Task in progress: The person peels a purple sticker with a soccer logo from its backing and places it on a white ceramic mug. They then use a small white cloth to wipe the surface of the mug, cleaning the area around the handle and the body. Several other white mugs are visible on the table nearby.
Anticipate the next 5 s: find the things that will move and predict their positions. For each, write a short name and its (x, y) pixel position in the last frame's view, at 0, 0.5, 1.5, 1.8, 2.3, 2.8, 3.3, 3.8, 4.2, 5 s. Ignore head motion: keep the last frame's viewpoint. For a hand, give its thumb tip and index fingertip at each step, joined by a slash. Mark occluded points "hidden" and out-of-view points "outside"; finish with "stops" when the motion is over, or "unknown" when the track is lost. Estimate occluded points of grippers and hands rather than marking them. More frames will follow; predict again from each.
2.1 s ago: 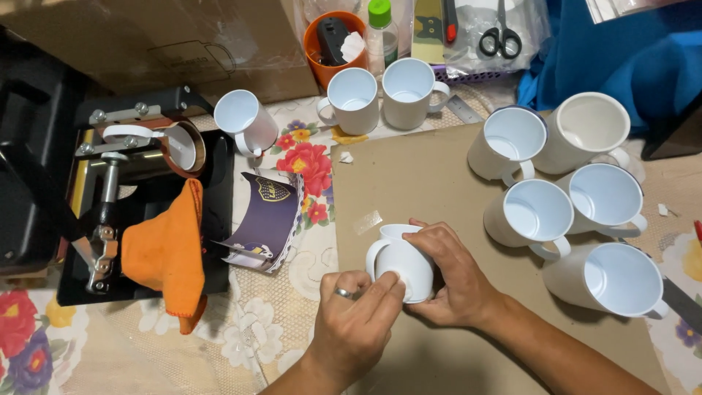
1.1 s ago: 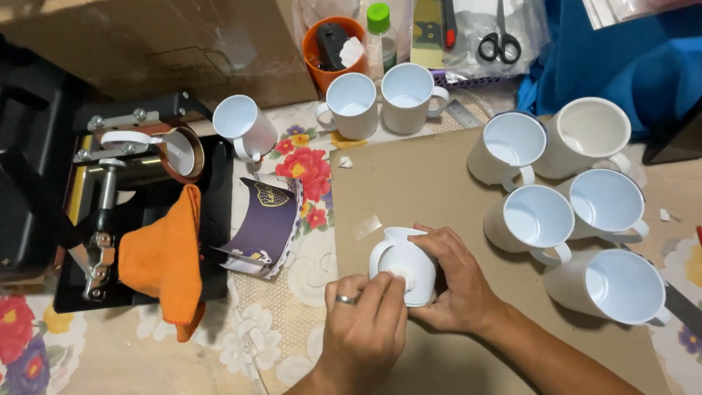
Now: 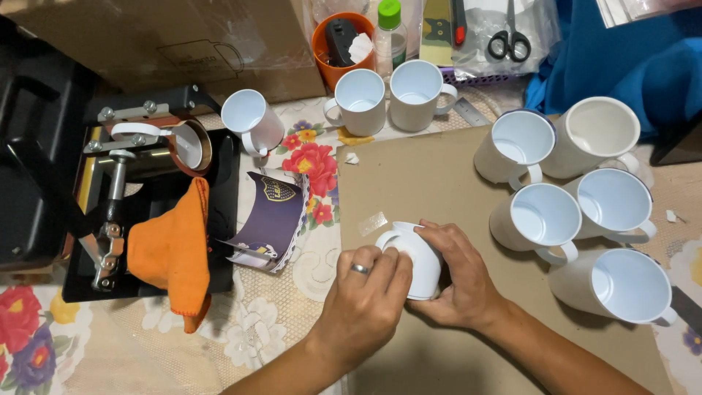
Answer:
white mug: (412, 260) (414, 259) (413, 260) (412, 262) (412, 261) (410, 258) (415, 256) (419, 253) stops
small white cloth wad: (399, 247) hidden hidden hidden hidden (429, 294) (380, 236) (420, 243) (458, 225) (435, 248)
left hand: (391, 271)/(403, 253) (390, 275)/(401, 261) (386, 273)/(402, 260) (384, 285)/(399, 272) (387, 280)/(401, 269) (404, 294)/(428, 292) (369, 246)/(366, 233) (409, 245)/(412, 242) (444, 313)/(411, 222) (442, 298)/(408, 220)
right hand: (402, 288)/(419, 232) (400, 289)/(423, 230) (401, 287)/(420, 232) (401, 287)/(418, 236) (402, 288)/(418, 235) (414, 281)/(418, 227) (410, 302)/(410, 214) (423, 277)/(425, 224) (470, 234)/(476, 227) (441, 267)/(435, 251)

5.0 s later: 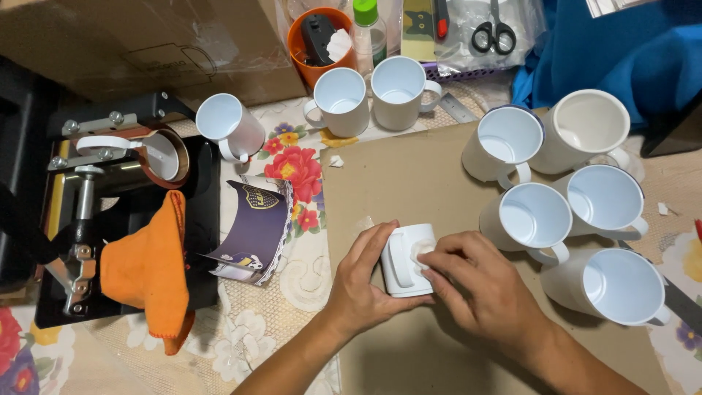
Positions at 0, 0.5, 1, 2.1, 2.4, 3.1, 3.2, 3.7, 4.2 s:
small white cloth wad: (423, 253) (424, 266) (416, 256) (416, 265) (415, 254) (415, 260) (427, 275) (423, 258) (411, 248)
right hand: (429, 274)/(423, 257) (430, 288)/(422, 271) (423, 284)/(418, 268) (424, 288)/(423, 277) (424, 276)/(419, 263) (424, 278)/(418, 266) (437, 285)/(431, 278) (433, 276)/(426, 261) (421, 269)/(413, 251)

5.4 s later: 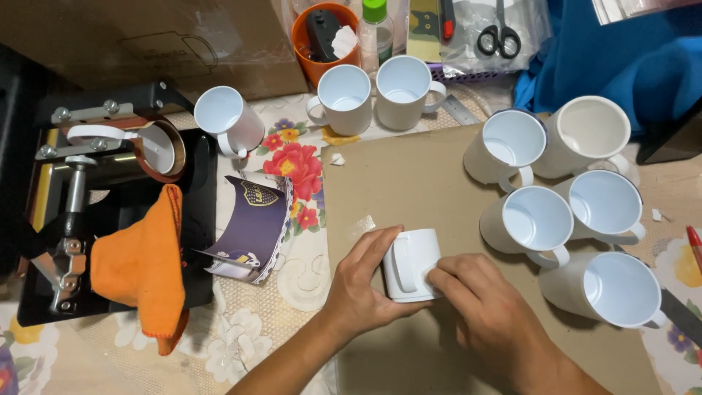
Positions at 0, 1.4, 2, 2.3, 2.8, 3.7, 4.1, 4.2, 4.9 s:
small white cloth wad: (429, 275) hidden hidden hidden hidden hidden hidden hidden (438, 288)
right hand: (458, 286)/(433, 279) (450, 283)/(433, 270) (456, 281)/(433, 271) (451, 285)/(428, 275) (426, 267)/(419, 251) (430, 278)/(425, 265) (428, 266)/(423, 255) (430, 279)/(423, 264) (451, 307)/(438, 291)

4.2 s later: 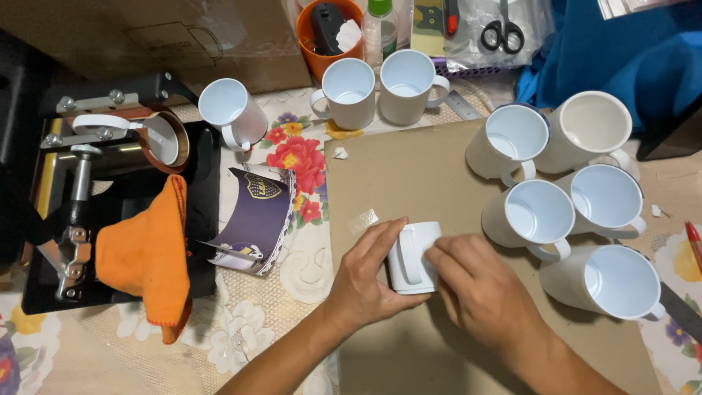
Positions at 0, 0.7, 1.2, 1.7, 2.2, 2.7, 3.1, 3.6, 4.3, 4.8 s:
small white cloth wad: hidden (441, 279) (509, 269) (429, 258) (430, 257) (430, 269) (435, 271) hidden hidden (434, 273)
left hand: (434, 293)/(403, 222) (434, 296)/(405, 222) (434, 293)/(389, 225) (435, 300)/(402, 227) (436, 298)/(405, 226) stops
right hand: (434, 270)/(427, 255) (455, 297)/(441, 281) (522, 283)/(517, 269) (441, 270)/(437, 251) (438, 267)/(434, 252) (435, 287)/(431, 270) (443, 283)/(439, 269) (432, 263)/(424, 252) (436, 259)/(422, 246) (447, 293)/(437, 274)

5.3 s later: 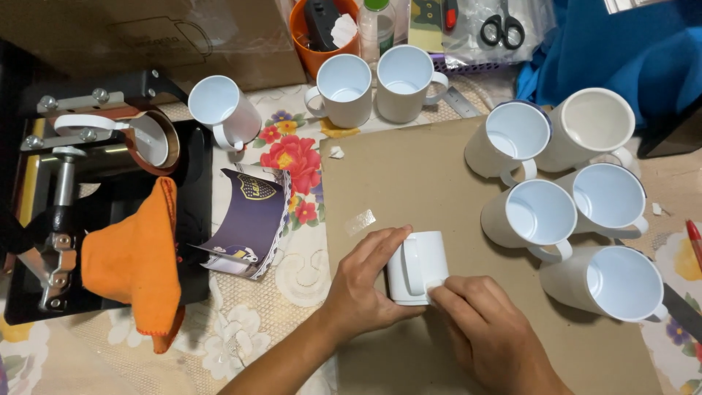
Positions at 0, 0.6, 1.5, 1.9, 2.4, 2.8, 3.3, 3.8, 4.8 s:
small white cloth wad: (432, 291) hidden hidden hidden (432, 284) (433, 281) (434, 278) (435, 274) hidden
right hand: (449, 308)/(434, 293) (439, 274)/(432, 261) (442, 280)/(437, 267) (438, 275)/(430, 262) (439, 298)/(433, 284) (444, 294)/(436, 279) (442, 270)/(432, 257) (440, 293)/(438, 275) (438, 294)/(434, 278)

